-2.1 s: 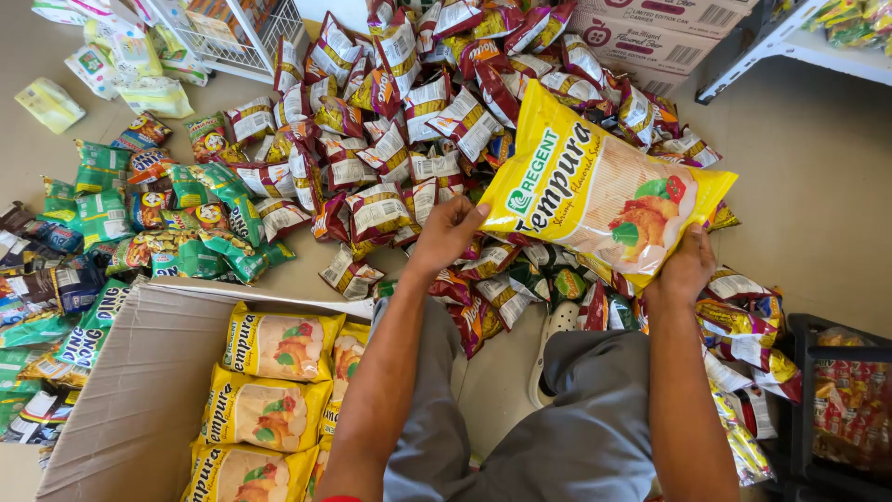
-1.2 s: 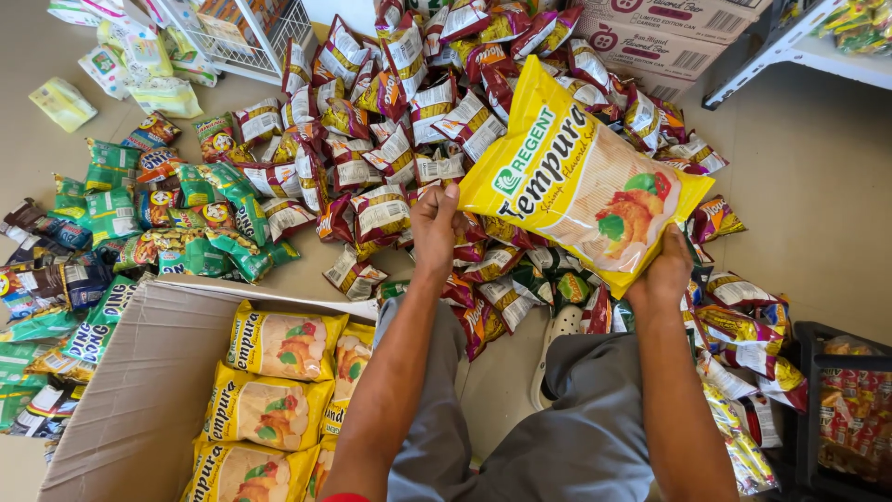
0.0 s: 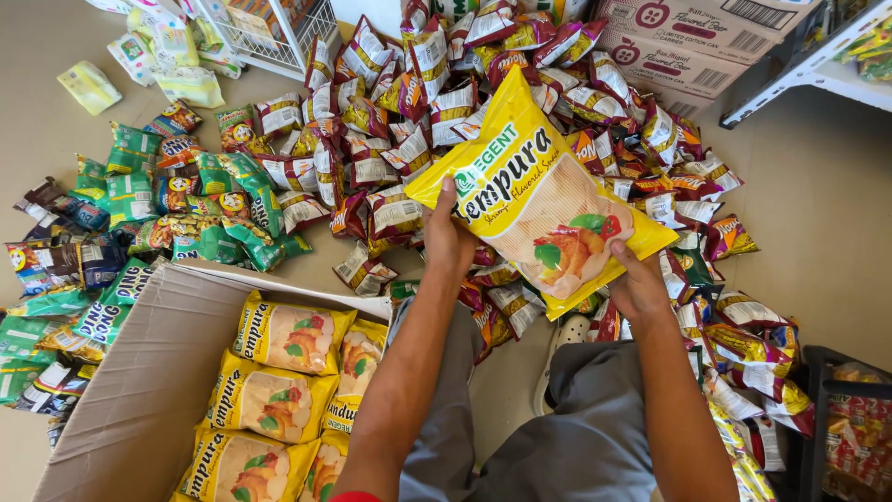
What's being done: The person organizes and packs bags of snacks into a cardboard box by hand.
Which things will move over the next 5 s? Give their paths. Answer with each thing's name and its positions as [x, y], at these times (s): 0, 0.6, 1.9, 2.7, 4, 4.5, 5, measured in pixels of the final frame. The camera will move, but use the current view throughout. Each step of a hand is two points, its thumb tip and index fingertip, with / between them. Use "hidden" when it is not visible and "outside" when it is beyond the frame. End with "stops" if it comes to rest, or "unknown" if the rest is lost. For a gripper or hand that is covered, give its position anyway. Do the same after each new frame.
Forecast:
yellow Tempura snack bag: [541, 195] [411, 190] outside outside [303, 333] [304, 339] [305, 324]
left hand: [448, 182]/[452, 169] [372, 231]/[362, 190] outside outside [275, 333]/[265, 345] [269, 336]/[249, 392] [377, 363]/[370, 347]
right hand: [613, 244]/[620, 212] [565, 281]/[500, 235] outside/[304, 499] outside [324, 376]/[345, 355] [297, 391]/[315, 366] [293, 325]/[318, 283]

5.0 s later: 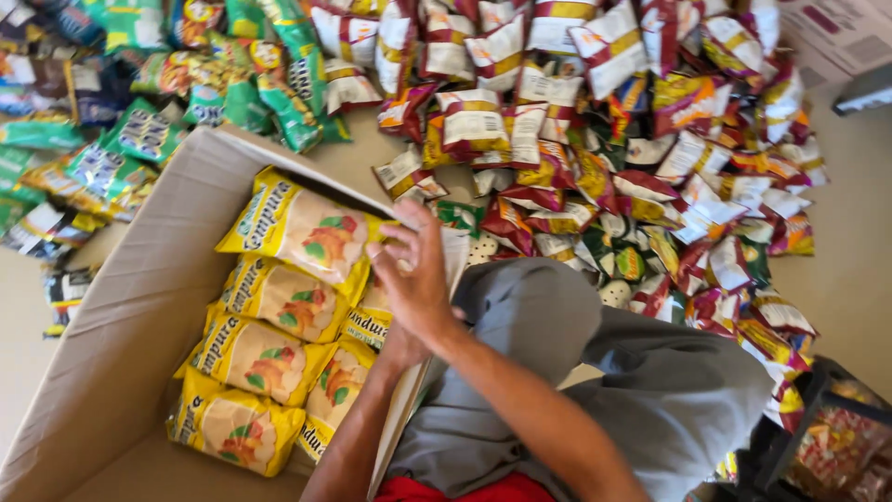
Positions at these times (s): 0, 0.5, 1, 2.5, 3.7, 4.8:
maroon Nova snack bag: hidden hidden hidden [619, 204] [721, 249] [753, 208]
left hand: [430, 295]/[421, 272] [478, 264]/[480, 221] [547, 205]/[532, 187] [620, 215]/[611, 202] [719, 223]/[702, 194] [735, 238]/[737, 186]
right hand: [374, 251]/[405, 205] [873, 335]/outside [870, 377]/[874, 367] [619, 224]/[609, 211] [768, 259]/[762, 228] [814, 250]/[766, 222]

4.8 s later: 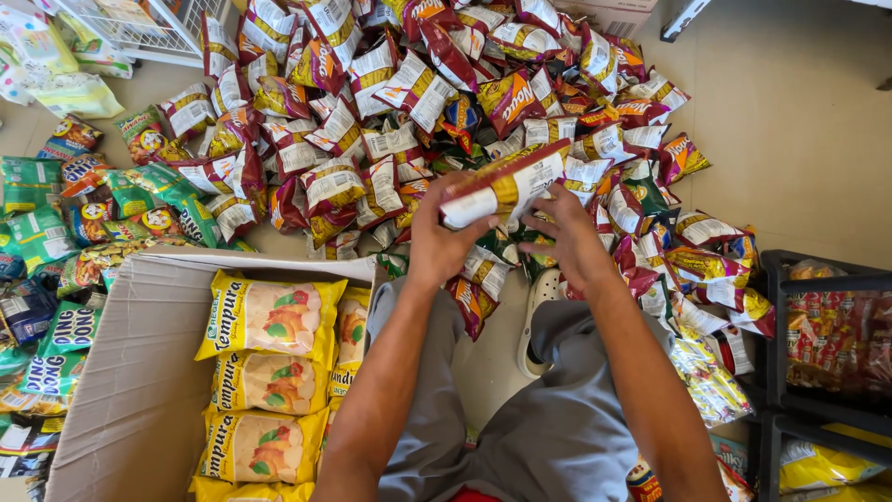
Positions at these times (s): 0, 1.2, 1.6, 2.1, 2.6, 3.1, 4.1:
yellow Tempura snack bag: [272, 317] [272, 317] [272, 317] [272, 317] [268, 329] outside outside
maroon Nova snack bag: [505, 187] [518, 229] [305, 309] [231, 377] [278, 345] [261, 364] [266, 355]
left hand: [493, 221]/[469, 181] [500, 249]/[490, 208] [313, 337]/[273, 276] [270, 382]/[245, 352] [312, 346]/[295, 352] outside outside
right hand: [565, 198]/[547, 185] [527, 259]/[534, 209] [363, 321]/[364, 248] [285, 339]/[284, 331] [319, 315]/[320, 310] [294, 328]/[295, 322] [300, 321]/[302, 315]

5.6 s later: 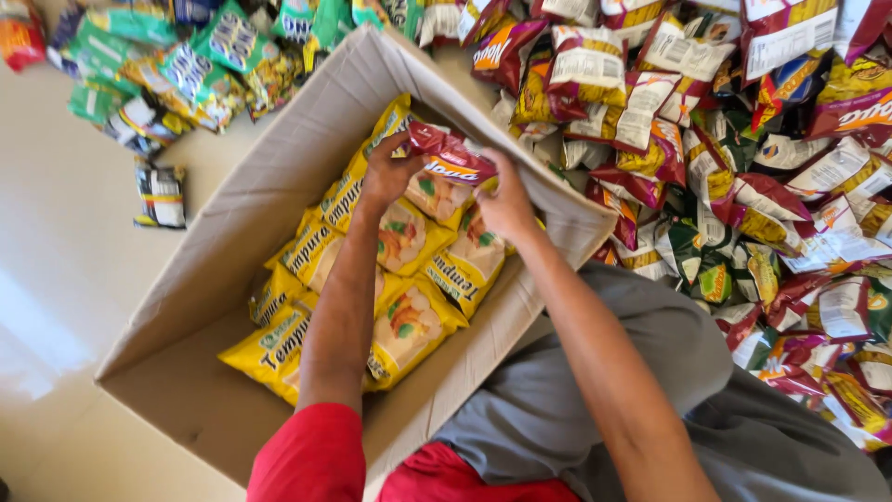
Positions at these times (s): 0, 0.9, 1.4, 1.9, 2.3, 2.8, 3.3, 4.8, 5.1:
maroon Nova snack bag: [449, 156] [420, 111] [422, 113] [350, 76] stops
large open cardboard box: [355, 272] [355, 272] [355, 272] [355, 272] [355, 279] [318, 273] [308, 278] [315, 191] [315, 191]
left hand: [427, 159]/[422, 137] [410, 105]/[390, 112] [418, 93]/[390, 95] [380, 166]/[355, 159] [158, 303]/[94, 296] [134, 331]/[116, 335] [147, 336]/[124, 341] [707, 96]/[692, 67] [648, 94]/[630, 69]
right hand: [476, 193]/[484, 152] [466, 190]/[475, 146] [460, 186]/[467, 149] [430, 208]/[444, 184] [506, 282]/[575, 262] [470, 229]/[492, 193] [434, 171]/[447, 143] [767, 185]/[740, 180] [709, 138]/[691, 133]

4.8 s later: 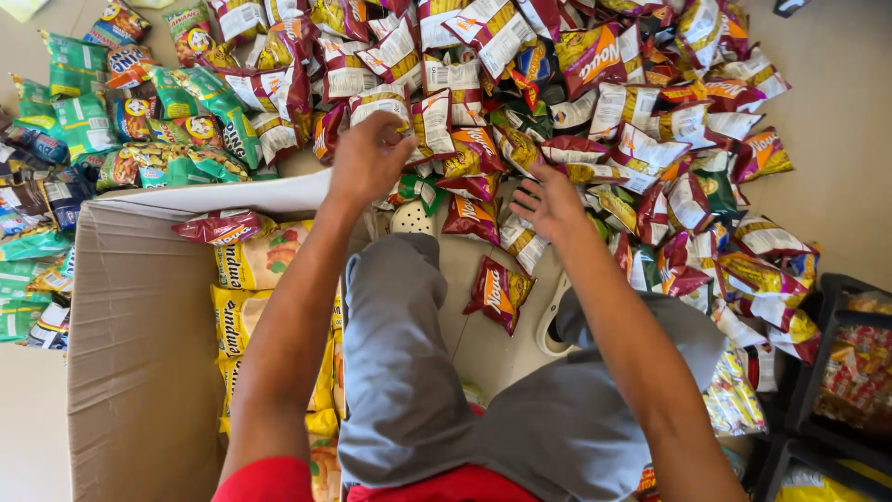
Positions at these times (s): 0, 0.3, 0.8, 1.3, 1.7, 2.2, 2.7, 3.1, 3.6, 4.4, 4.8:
maroon Nova snack bag: [431, 125] [431, 125] [437, 121] [467, 98] [536, 136] [546, 237] [534, 249] [536, 253] [548, 269] [499, 247] [497, 253]
left hand: [413, 140]/[399, 127] [435, 144]/[418, 133] [451, 149]/[418, 133] [474, 114]/[446, 103] [494, 163]/[483, 106] [499, 226]/[490, 200] [497, 223]/[493, 210] [477, 202]/[478, 211] [472, 210]/[467, 224] [420, 185]/[429, 193] [419, 184]/[430, 190]
right hand: [535, 164]/[529, 167] [490, 152]/[486, 152] [459, 137]/[456, 139] [496, 125]/[471, 128] [594, 170]/[605, 153] [600, 236]/[599, 219] [584, 227]/[589, 203] [591, 229]/[596, 219] [624, 222]/[617, 212] [558, 248]/[553, 223] [546, 273]/[547, 247]

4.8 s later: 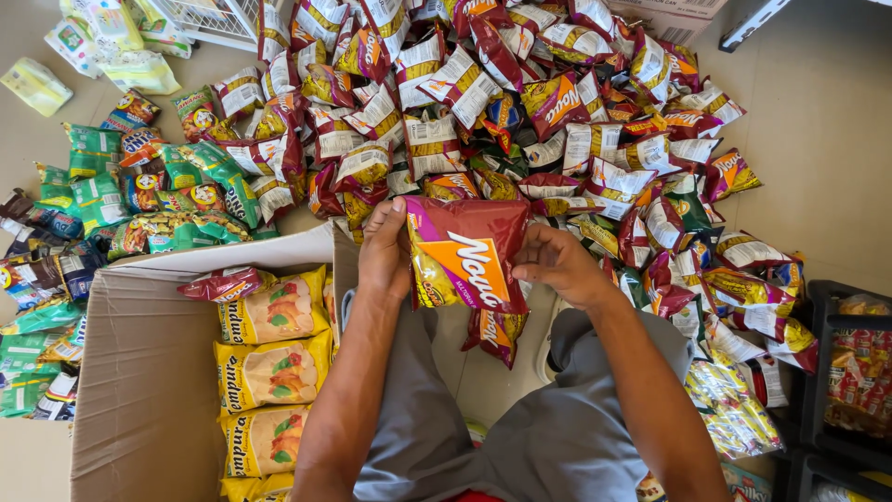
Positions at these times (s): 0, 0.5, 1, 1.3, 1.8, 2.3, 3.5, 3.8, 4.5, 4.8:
maroon Nova snack bag: [466, 254] [470, 241] [489, 220] [497, 219] [511, 245] [503, 255] [461, 232] [395, 248] [231, 329] [242, 323]
left hand: [397, 204]/[406, 209] [397, 206]/[404, 213] [429, 216]/[432, 214] [444, 224]/[439, 195] [470, 248]/[477, 217] [454, 221]/[462, 212] [368, 209]/[390, 200] [389, 303]/[374, 250] [244, 351]/[239, 345] [255, 342]/[252, 343]
right hand: [518, 275]/[517, 252] [526, 242]/[525, 234] [548, 217]/[553, 216] [555, 217]/[559, 208] [567, 207]/[558, 190] [562, 227]/[558, 214] [513, 266]/[520, 216] [459, 274]/[456, 232] [248, 331]/[231, 307] [255, 321]/[236, 301]

